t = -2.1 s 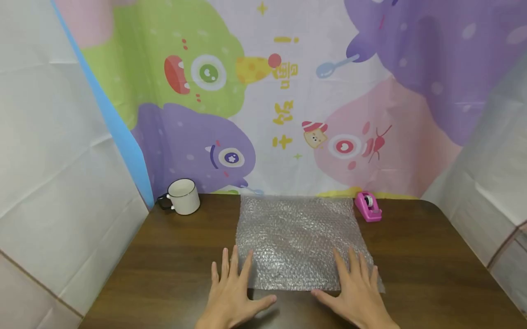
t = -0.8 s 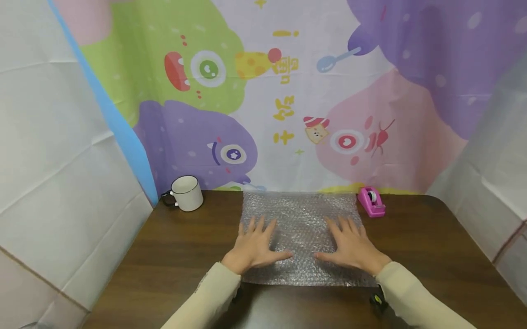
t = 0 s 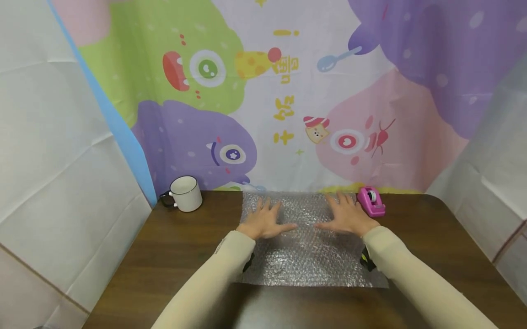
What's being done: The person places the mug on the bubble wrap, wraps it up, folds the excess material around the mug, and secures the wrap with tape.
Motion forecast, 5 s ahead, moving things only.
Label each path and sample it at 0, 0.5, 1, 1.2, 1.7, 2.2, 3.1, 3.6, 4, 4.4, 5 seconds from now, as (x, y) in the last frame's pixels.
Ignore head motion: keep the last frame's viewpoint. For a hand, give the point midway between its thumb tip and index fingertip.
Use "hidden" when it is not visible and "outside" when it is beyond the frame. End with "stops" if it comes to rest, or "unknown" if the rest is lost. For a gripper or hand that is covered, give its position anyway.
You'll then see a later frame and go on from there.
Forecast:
clear bubble wrap sheet: (305, 236) (304, 236) (303, 236) (303, 238) (303, 239) (302, 242) (302, 252) (301, 259) (301, 263) stops
left hand: (283, 209) (276, 206) (274, 211) (273, 214) (272, 217) (270, 220) (268, 230) (268, 237) (267, 240) stops
right hand: (315, 205) (315, 204) (317, 207) (315, 210) (315, 213) (314, 216) (315, 226) (315, 231) (315, 235) (316, 237) (327, 225)

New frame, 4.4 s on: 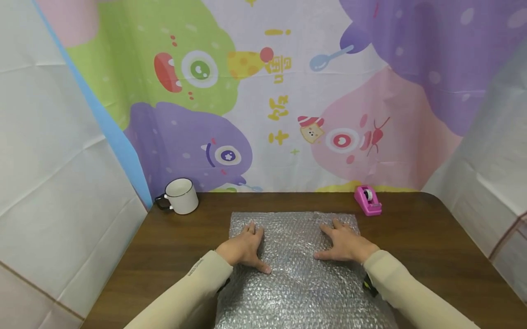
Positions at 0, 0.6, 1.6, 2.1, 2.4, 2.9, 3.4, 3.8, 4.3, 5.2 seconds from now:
left hand: (264, 244) (263, 244) (263, 244) (263, 244) (263, 244) (261, 236) (248, 229) (227, 218) (206, 205) (182, 193)
right hand: (313, 237) (323, 225) (324, 229) stops

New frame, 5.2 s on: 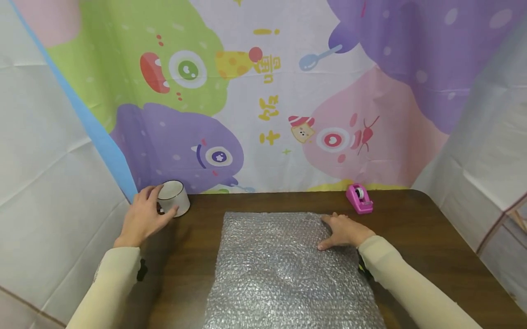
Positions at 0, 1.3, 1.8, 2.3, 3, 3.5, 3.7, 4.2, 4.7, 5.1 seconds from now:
white mug with black handle: (173, 198) (173, 198) (173, 198) (173, 198) (172, 199) (170, 201) (170, 202) (176, 205) (193, 204) (208, 206)
left hand: (172, 195) (151, 188) (148, 194) (150, 197) (154, 201) (157, 209) (157, 209) (162, 212) (176, 210) (189, 212)

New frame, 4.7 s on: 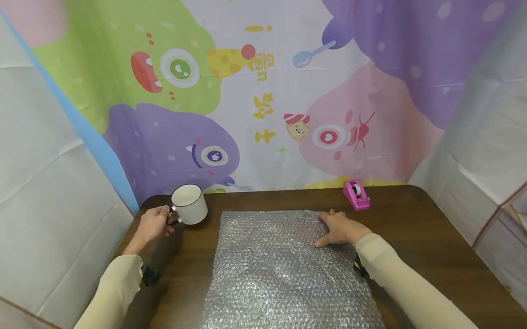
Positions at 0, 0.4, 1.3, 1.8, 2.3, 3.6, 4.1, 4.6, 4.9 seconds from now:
white mug with black handle: (189, 205) (204, 206) (244, 227) (262, 239) (276, 245) (286, 248) stops
left hand: (173, 211) (185, 212) (221, 227) (237, 238) (249, 242) (256, 232) (238, 207) (237, 200) (234, 194)

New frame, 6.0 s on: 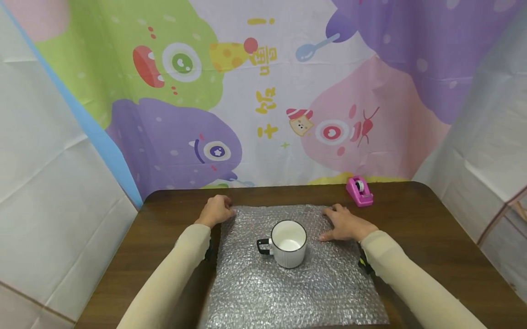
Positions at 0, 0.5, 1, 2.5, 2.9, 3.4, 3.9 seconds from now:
clear bubble wrap sheet: (290, 258) (290, 258) (290, 257) (289, 259) (289, 260) (291, 266) (293, 269)
left hand: (232, 205) (232, 206) (234, 199) (260, 194) (271, 200) (285, 212) (292, 224)

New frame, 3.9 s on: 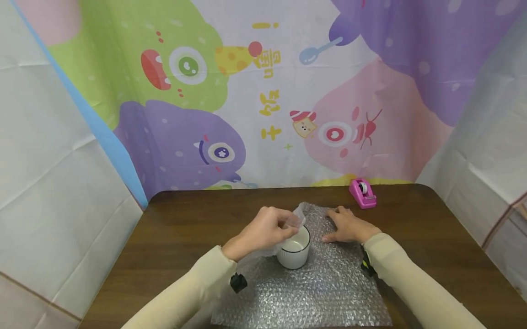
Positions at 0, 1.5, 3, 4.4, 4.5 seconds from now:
left hand: (295, 224) (285, 233) (277, 243) (274, 246) (274, 246)

